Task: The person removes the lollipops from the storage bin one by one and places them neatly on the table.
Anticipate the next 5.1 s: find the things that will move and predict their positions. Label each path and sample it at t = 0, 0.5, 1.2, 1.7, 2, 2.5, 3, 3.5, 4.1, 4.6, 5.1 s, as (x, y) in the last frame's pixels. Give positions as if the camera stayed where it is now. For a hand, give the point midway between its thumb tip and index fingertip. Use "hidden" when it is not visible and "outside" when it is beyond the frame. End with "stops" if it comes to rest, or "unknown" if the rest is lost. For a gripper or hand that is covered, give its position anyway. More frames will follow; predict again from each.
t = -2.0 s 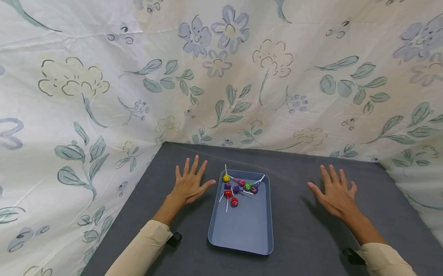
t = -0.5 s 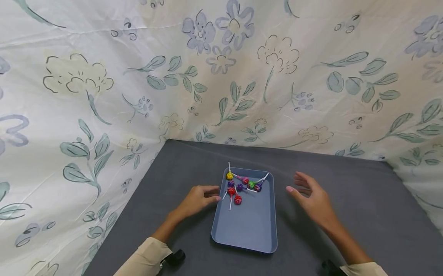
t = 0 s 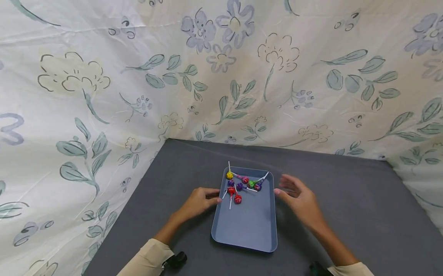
red lollipop: (237, 199) (237, 199) (237, 199) (237, 199) (237, 199) (237, 199) (237, 199) (237, 199) (237, 199) (239, 194) (246, 192)
right hand: (280, 183) (268, 187) (253, 186) (248, 185) (245, 184) (244, 183) (240, 186) (238, 191) (237, 198) (238, 195) (244, 193)

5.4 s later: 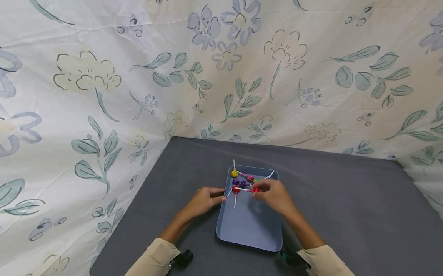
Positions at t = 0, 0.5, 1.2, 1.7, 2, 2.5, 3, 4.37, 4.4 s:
red lollipop: (255, 190) (267, 189) (289, 194) (302, 195) (308, 194) (314, 195) (318, 195) stops
right hand: (255, 191) (266, 190) (287, 193) (300, 194) (306, 194) (313, 195) (318, 195) stops

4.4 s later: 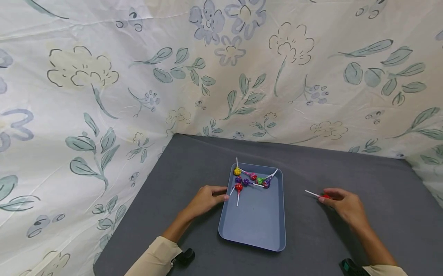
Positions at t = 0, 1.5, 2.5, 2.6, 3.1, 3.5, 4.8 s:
right hand: (323, 195) (308, 186) (285, 181) (283, 181) (277, 178) (272, 176) (254, 177)

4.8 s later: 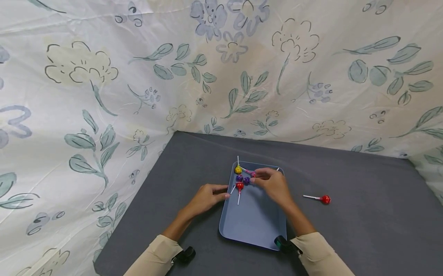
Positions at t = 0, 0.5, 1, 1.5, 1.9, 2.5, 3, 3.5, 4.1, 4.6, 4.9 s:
purple lollipop: (246, 181) (246, 181) (246, 181) (247, 181) (247, 181) (251, 177) (254, 177) (264, 179) (277, 180) (288, 185) (291, 187)
right hand: (255, 176) (251, 175) (248, 176) (245, 180) (245, 183) (249, 176) (253, 176) (262, 178) (275, 180) (286, 184) (289, 186)

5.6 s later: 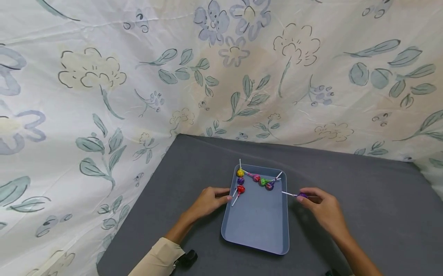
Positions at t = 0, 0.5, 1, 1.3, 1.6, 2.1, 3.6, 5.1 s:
purple lollipop: (302, 195) (310, 199) (316, 204) (323, 206) (328, 208) (336, 213) hidden (336, 212)
right hand: (300, 195) (309, 198) (315, 203) (321, 206) (327, 207) (334, 212) (323, 199) (283, 187)

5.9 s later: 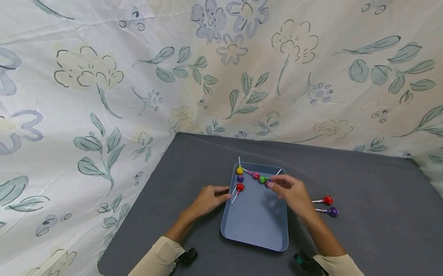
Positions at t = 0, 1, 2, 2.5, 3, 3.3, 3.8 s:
red lollipop: (240, 187) (240, 187) (240, 187) (240, 187) (240, 187) (242, 186) (251, 183)
right hand: (271, 181) (259, 175) (247, 179) (243, 185) (241, 187) (242, 187) (250, 182)

